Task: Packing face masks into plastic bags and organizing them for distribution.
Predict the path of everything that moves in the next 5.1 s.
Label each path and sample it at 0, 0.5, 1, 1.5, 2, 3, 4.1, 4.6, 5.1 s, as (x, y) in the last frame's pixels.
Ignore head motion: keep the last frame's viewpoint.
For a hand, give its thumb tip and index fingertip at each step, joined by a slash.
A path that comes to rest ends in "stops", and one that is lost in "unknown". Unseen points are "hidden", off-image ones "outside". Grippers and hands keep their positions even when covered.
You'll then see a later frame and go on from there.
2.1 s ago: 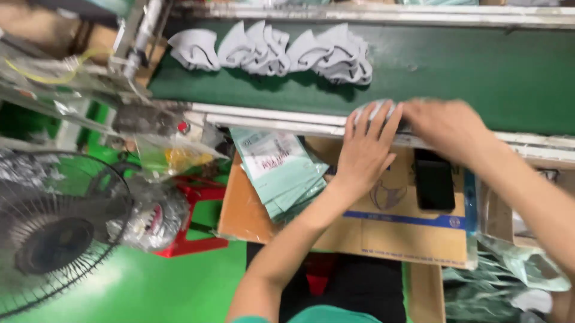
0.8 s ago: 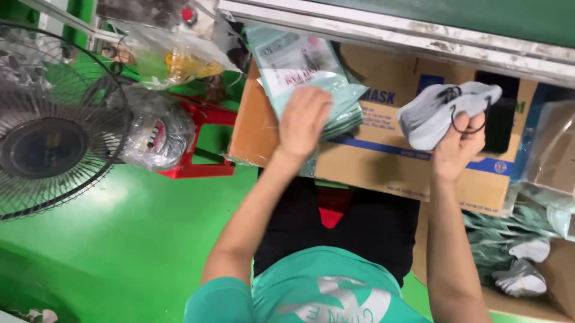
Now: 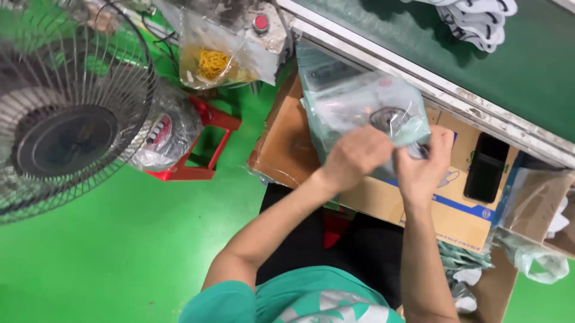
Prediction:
stack of grey face masks: (395, 135) (369, 150) (415, 198) (486, 272) (452, 274) hidden hidden hidden hidden
mint green plastic mask bag: (368, 112) (350, 102) (421, 200) (504, 279) (472, 269) hidden hidden hidden hidden
stack of grey face masks: hidden hidden hidden hidden hidden hidden (465, 195) (463, 186) (454, 158)
left hand: (378, 147)/(381, 142) (364, 155)/(361, 147) (426, 275)/(438, 266) (477, 275)/(479, 266) (440, 250)/(440, 243) (399, 169)/(408, 138) (438, 206)/(463, 163) (438, 202)/(467, 162) (363, 125)/(365, 121)
right hand: (400, 141)/(413, 135) (401, 165)/(399, 150) (458, 229)/(484, 208) (499, 277)/(550, 272) (505, 251)/(510, 254) unknown

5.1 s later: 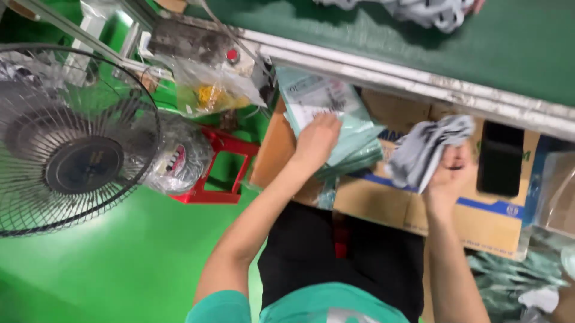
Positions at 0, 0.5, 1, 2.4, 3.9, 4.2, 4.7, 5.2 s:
stack of grey face masks: (429, 151) (361, 147) (377, 151) (395, 214) hidden hidden hidden hidden
mint green plastic mask bag: (319, 106) (328, 104) (371, 100) (400, 197) hidden hidden hidden hidden
stack of grey face masks: hidden hidden hidden hidden outside (400, 71) (445, 181) (457, 184)
left hand: (339, 131)/(340, 127) (328, 130)/(332, 117) (342, 150)/(332, 125) (374, 208)/(373, 200) (394, 163)/(395, 131) (392, 121)/(399, 77) (432, 197)/(440, 149) (435, 191)/(444, 163)
right hand: (447, 143)/(444, 133) (365, 138)/(369, 134) (399, 157)/(411, 145) (444, 194)/(469, 176) (399, 11)/outside (437, 96)/(422, 74) (427, 193)/(483, 160) outside

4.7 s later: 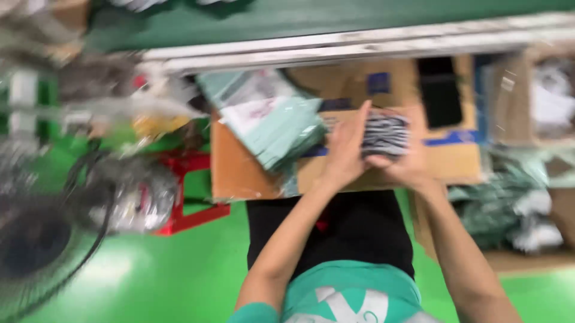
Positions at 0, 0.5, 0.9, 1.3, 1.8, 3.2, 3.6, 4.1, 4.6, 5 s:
stack of grey face masks: (385, 135) (398, 132) (441, 161) (398, 128) (385, 116) (324, 104) (330, 99) (369, 106) (373, 99) (362, 107)
single grey face mask: hidden (548, 91) (467, 111) hidden hidden hidden hidden hidden hidden hidden
left hand: (381, 154)/(367, 106) (381, 147)/(377, 118) (410, 164)/(412, 131) (393, 144)/(378, 92) (343, 135)/(337, 110) (292, 123)/(290, 118) (257, 125)/(259, 120) (116, 33)/(100, 25) unknown
right hand: (372, 153)/(412, 99) (548, 96)/(563, 91) (493, 140)/(491, 130) (394, 154)/(424, 97) (396, 115)/(395, 104) (339, 94)/(329, 91) (342, 90)/(336, 87) (379, 97)/(373, 94) (389, 92)/(384, 93) (380, 99)/(371, 95)

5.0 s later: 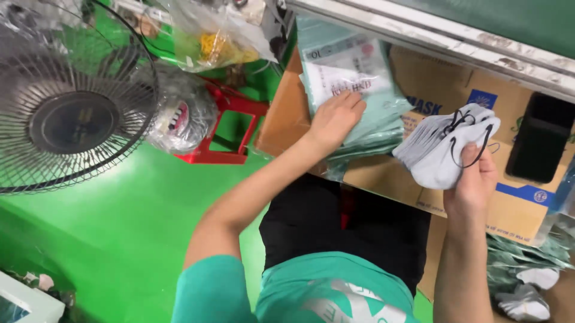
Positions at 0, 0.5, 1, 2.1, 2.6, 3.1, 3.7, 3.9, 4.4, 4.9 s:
stack of grey face masks: (447, 145) (429, 129) (452, 121) (380, 87) (393, 88) (397, 128) (447, 148) (442, 151) (375, 170) (429, 177)
mint green plastic mask bag: hidden hidden hidden hidden hidden (353, 135) (336, 120) (346, 127) (348, 119) (359, 131)
pile of mint green plastic bags: (350, 90) (350, 90) (350, 90) (355, 95) (354, 105) (348, 116) (343, 103) stops
left hand: (355, 115)/(359, 109) (355, 123)/(356, 120) (359, 119)/(359, 116) (317, 90)/(308, 75) (334, 68)/(306, 51) (326, 128)/(295, 109) (342, 162)/(346, 148) (347, 168)/(352, 157) (351, 171)/(362, 153) (357, 185)/(366, 170)
right hand: (474, 146)/(463, 137) (460, 126)/(446, 115) (486, 119)/(469, 106) (393, 74)/(397, 70) (405, 74)/(402, 77) (406, 112)/(408, 117) (477, 143)/(466, 151) (466, 148)/(453, 149) (396, 163)/(386, 159) (458, 175)/(442, 167)

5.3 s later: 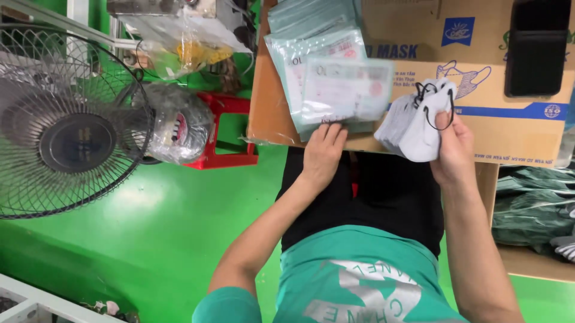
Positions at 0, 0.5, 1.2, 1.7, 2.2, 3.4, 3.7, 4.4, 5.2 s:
stack of grey face masks: (416, 121) (355, 130) (409, 92) (382, 64) (402, 116) (431, 130) (488, 97) hidden hidden
mint green plastic mask bag: (346, 92) (338, 60) (416, 24) (379, 56) (407, 109) (436, 116) (501, 88) hidden hidden
stack of grey face masks: hidden hidden hidden hidden hidden hidden hidden outside (429, 115)
left hand: (339, 139)/(343, 123) (343, 110)/(344, 102) (360, 100)/(335, 76) (388, 114)/(384, 107) (389, 108)/(392, 88) (421, 105)/(416, 99) (428, 97)/(420, 72) (419, 62)/(424, 26) (421, 129)/(416, 61)
right hand: (441, 110)/(428, 105) (369, 125)/(372, 114) (422, 89)/(433, 73) (400, 109)/(399, 98) (419, 125)/(429, 102) (457, 114)/(456, 104) (517, 91)/(526, 82) outside (410, 134)/(463, 68)

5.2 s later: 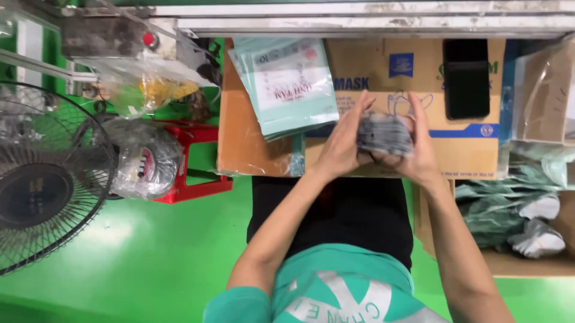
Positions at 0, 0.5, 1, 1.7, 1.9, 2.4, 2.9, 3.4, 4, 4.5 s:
stack of grey face masks: (385, 135) (409, 99) (326, 123) (332, 129) (333, 109) (327, 110) (343, 166) (350, 168) (548, 32) hidden
mint green plastic mask bag: (290, 87) (281, 75) (276, 94) (302, 82) (303, 82) (331, 111) (345, 161) (351, 160) (555, 9) hidden
left hand: (379, 148)/(365, 88) (301, 121)/(300, 108) (301, 114)/(303, 103) (311, 123)/(300, 103) (328, 119)/(315, 104) (355, 177)/(356, 157) (313, 151)/(311, 147) (326, 155)/(324, 153) (342, 150)/(328, 116) (367, 132)/(371, 111)
right hand: (371, 152)/(408, 91) (425, 100)/(415, 98) (336, 110)/(339, 96) (351, 112)/(361, 96) (361, 114)/(365, 97) (368, 137)/(371, 121) (392, 129)/(389, 127) (393, 134)/(392, 132) (561, 46)/(567, 40) outside

